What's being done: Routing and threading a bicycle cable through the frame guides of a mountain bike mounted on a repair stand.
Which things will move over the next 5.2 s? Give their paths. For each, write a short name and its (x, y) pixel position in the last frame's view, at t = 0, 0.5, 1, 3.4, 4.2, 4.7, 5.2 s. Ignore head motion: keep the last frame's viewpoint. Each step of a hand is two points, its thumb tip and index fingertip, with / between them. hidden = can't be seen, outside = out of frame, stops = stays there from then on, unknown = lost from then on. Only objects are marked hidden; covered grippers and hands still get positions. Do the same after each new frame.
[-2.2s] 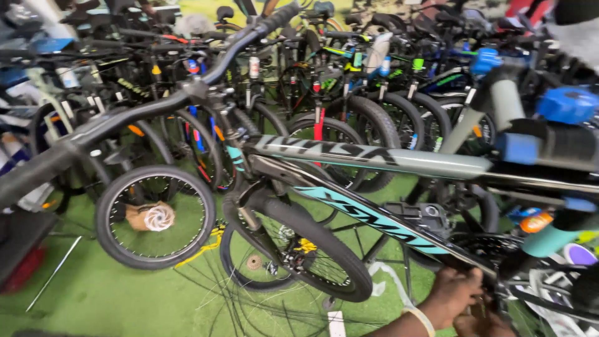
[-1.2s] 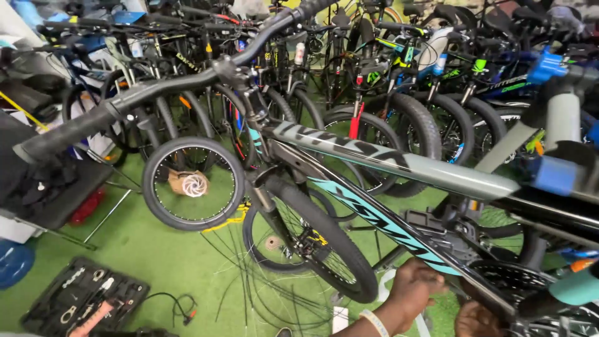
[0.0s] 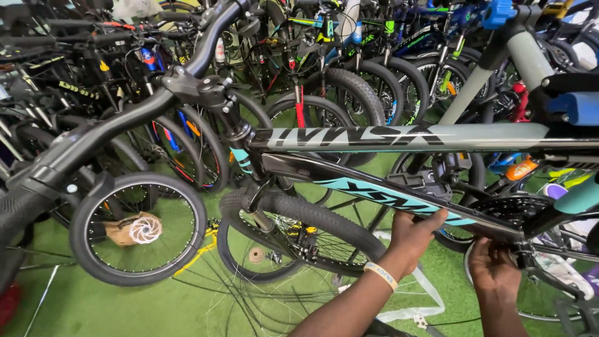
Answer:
left hand: (446, 210)/(414, 212) (445, 209)/(413, 215) (446, 209)/(411, 214) (445, 213)/(419, 233) (443, 212)/(417, 223) (431, 227)/(423, 217) (433, 225)/(420, 224)
right hand: (504, 242)/(505, 236) (513, 241)/(507, 235) (503, 241)/(502, 235) (535, 256)/(535, 248) (511, 246)/(509, 241) (509, 252)/(509, 250) (506, 253)/(504, 250)

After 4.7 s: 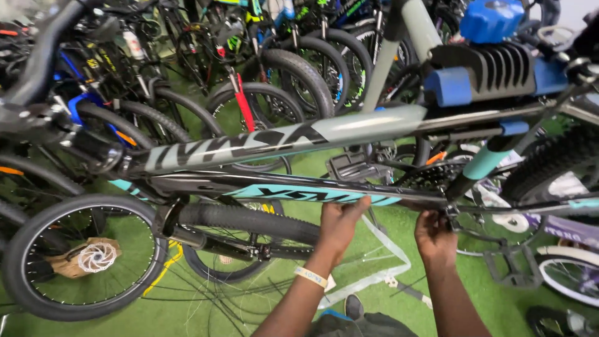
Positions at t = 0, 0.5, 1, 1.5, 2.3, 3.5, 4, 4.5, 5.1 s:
left hand: (366, 211)/(360, 200) (367, 209)/(356, 209) (371, 199)/(338, 218) (371, 199)/(342, 216) (373, 199)/(345, 220) (371, 199)/(347, 203) (371, 200)/(347, 206) (372, 201)/(345, 218) (372, 202)/(344, 222)
right hand: (444, 216)/(443, 215) (443, 217)/(440, 215) (444, 208)/(439, 204) (446, 205)/(444, 204) (445, 210)/(445, 206) (444, 216)/(443, 208) stops

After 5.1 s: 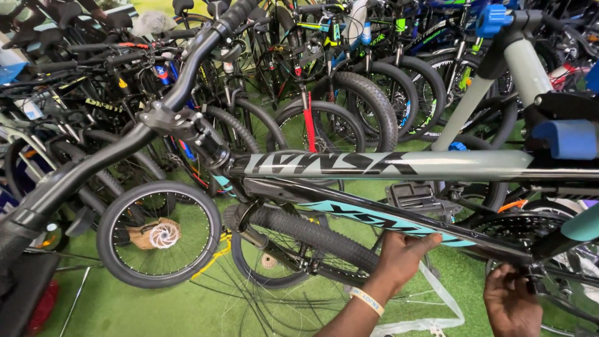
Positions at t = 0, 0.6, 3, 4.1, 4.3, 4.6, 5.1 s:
black bicycle cable housing: hidden hidden (519, 323) (472, 317) (458, 314) (393, 308) (296, 278)
left hand: (441, 238)/(407, 253) (441, 238)/(407, 255) (521, 296)/(518, 280) (486, 300)/(491, 296) (466, 301)/(455, 299) (390, 295)/(394, 298) (273, 305)/(287, 276)
right hand: (524, 277)/(520, 266) (518, 302)/(522, 287) outside outside (462, 330)/outside (405, 317)/(409, 321) (334, 267)/(319, 239)

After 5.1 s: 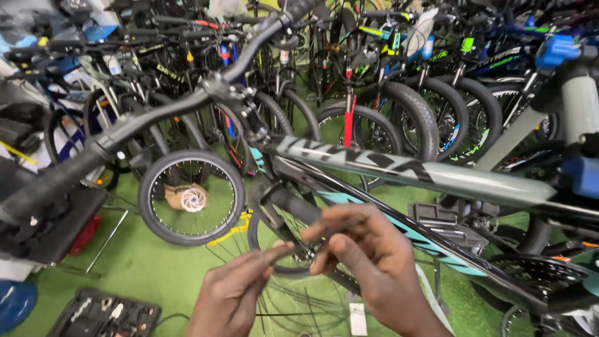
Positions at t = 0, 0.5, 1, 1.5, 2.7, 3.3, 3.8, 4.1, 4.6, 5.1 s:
black bicycle cable housing: (298, 248) (240, 200) (197, 200) (193, 181) (215, 202) (222, 170) (196, 158) (186, 147) (187, 175) (200, 174)
left hand: (272, 268)/(290, 247) (160, 225)/(167, 217) (118, 243)/(131, 235) (113, 246)/(127, 210) (183, 234)/(183, 222) (208, 189)/(209, 166) (172, 173)/(181, 167) (156, 162)/(156, 166) (159, 206)/(170, 195) (180, 192)/(197, 174)
right hand: (333, 244)/(326, 219) (345, 203)/(343, 200) (282, 183)/(273, 181) (288, 178)/(278, 172) (285, 176)/(276, 174) (277, 169)/(268, 163) (257, 184)/(249, 183) (307, 210)/(301, 208) (348, 235)/(339, 234) (368, 238)/(360, 238)

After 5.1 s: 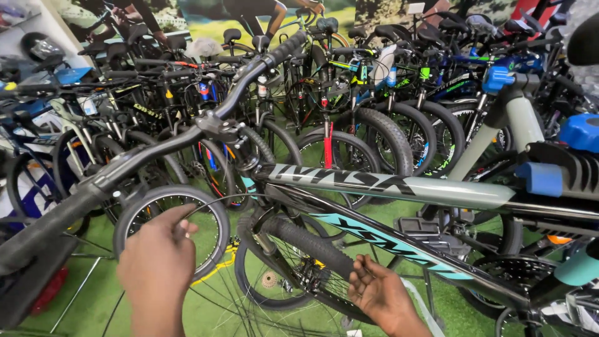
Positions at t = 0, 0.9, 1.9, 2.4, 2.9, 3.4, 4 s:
black bicycle cable housing: (201, 208) (250, 192) (265, 201) (208, 254) (300, 222) (247, 210) (242, 204)
left hand: (183, 228)/(198, 208) (243, 184)/(259, 186) (260, 201)/(268, 199) (274, 217)/(272, 203) (329, 233)/(320, 227) (263, 208)/(267, 205) (265, 201)/(264, 200)
right hand: (366, 258)/(359, 258) (400, 269)/(392, 268) (498, 301)/(499, 286) (506, 311)/(508, 309) (520, 303)/(515, 304) (537, 302)/(510, 276) (534, 299)/(507, 283)

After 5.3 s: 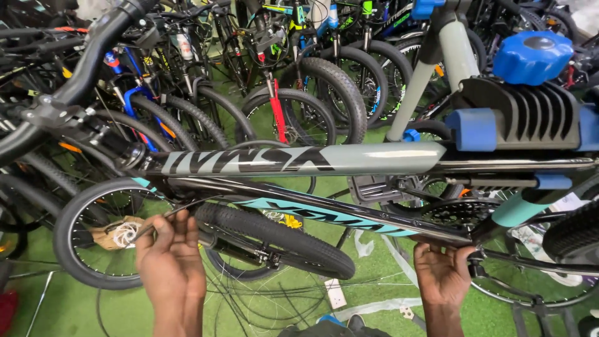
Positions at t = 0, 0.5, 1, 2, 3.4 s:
black bicycle cable housing: (150, 227) (132, 225) (142, 223) (137, 236) (140, 230)
left hand: (164, 223)/(159, 217) (177, 209)/(176, 203) (185, 207)/(184, 201) (184, 212)/(180, 208) (181, 209)/(184, 204)

